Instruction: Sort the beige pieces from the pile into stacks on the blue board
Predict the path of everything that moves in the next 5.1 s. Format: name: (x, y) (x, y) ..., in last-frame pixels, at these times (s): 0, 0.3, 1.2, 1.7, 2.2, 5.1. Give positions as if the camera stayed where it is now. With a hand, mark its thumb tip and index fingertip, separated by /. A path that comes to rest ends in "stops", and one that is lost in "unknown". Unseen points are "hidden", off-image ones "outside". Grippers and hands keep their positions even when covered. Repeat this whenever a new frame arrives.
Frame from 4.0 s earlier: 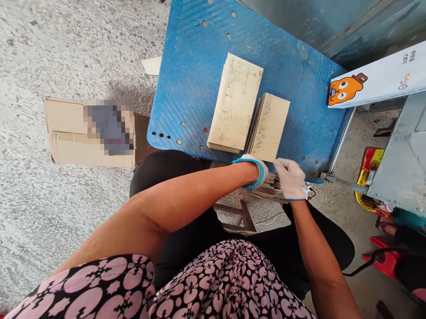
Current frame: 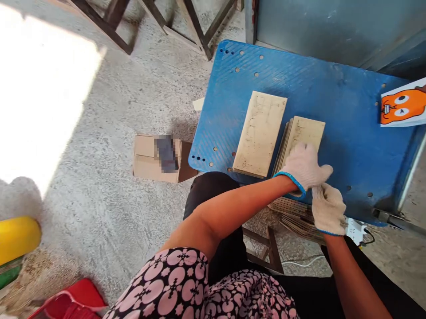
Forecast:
left hand: (327, 167)/(312, 154) (332, 182)/(315, 172) (317, 182)/(306, 171) (313, 188)/(305, 175) (305, 195)/(299, 186) (316, 183)/(310, 170)

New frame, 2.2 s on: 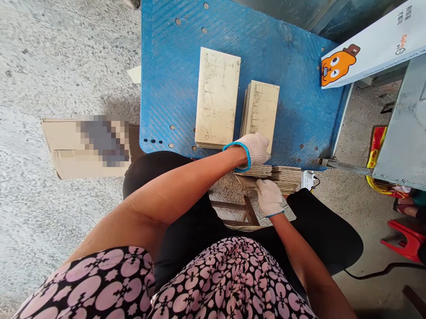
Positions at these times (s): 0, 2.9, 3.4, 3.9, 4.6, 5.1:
beige rectangular piece: (249, 181) hidden (262, 119) stops
left hand: (268, 156)/(263, 150) (275, 142)/(269, 132) (253, 167)/(250, 165) (241, 179)/(239, 174) (242, 176)/(239, 181) unknown

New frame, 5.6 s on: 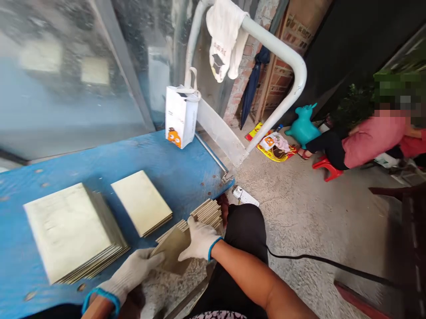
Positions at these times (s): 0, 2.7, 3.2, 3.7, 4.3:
beige rectangular piece: (173, 251) (147, 198) (140, 200) stops
right hand: (180, 262)/(189, 219) (125, 213)/(154, 184) (115, 210)/(142, 180) (152, 200)/(160, 205) (169, 210)/(172, 210)

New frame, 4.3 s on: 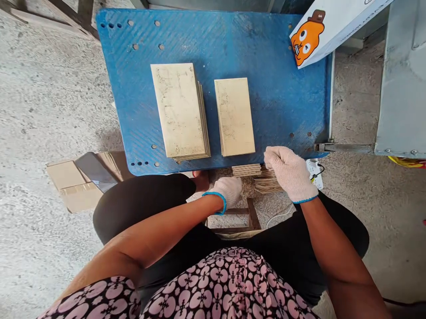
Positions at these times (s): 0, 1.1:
left hand: (237, 193)/(233, 186) (233, 177)/(232, 179)
right hand: (268, 155)/(264, 153) (258, 163)/(258, 159)

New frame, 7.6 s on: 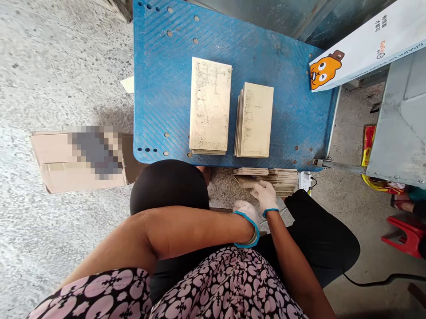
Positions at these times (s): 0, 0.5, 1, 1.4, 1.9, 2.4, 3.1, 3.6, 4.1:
beige rectangular piece: (248, 183) (244, 184) (267, 189) (279, 171) (279, 149) (272, 118) (261, 119) (258, 117) (257, 119)
right hand: (254, 184)/(259, 180) (248, 191)/(246, 185) (274, 190)/(273, 191) (316, 156)/(307, 153) (252, 169)/(295, 145) (252, 132)/(287, 115) (241, 127)/(275, 111) (240, 118)/(273, 103) (298, 131)/(283, 137)

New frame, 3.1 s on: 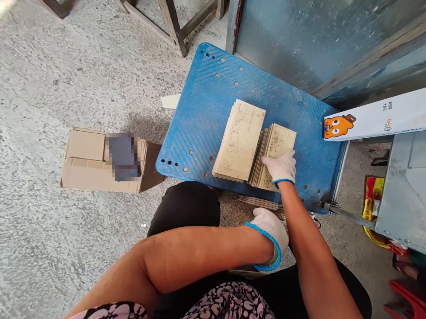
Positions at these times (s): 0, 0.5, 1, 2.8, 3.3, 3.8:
left hand: (274, 243)/(275, 242) (274, 243)/(273, 240) (304, 230)/(285, 214) (253, 215)/(248, 210) (261, 220)/(252, 216) (251, 227)/(246, 222)
right hand: (262, 160)/(294, 152) (265, 153)/(295, 146) (318, 177)/(302, 178) (260, 211)/(276, 206) (259, 213)/(273, 207) (265, 220)/(267, 215)

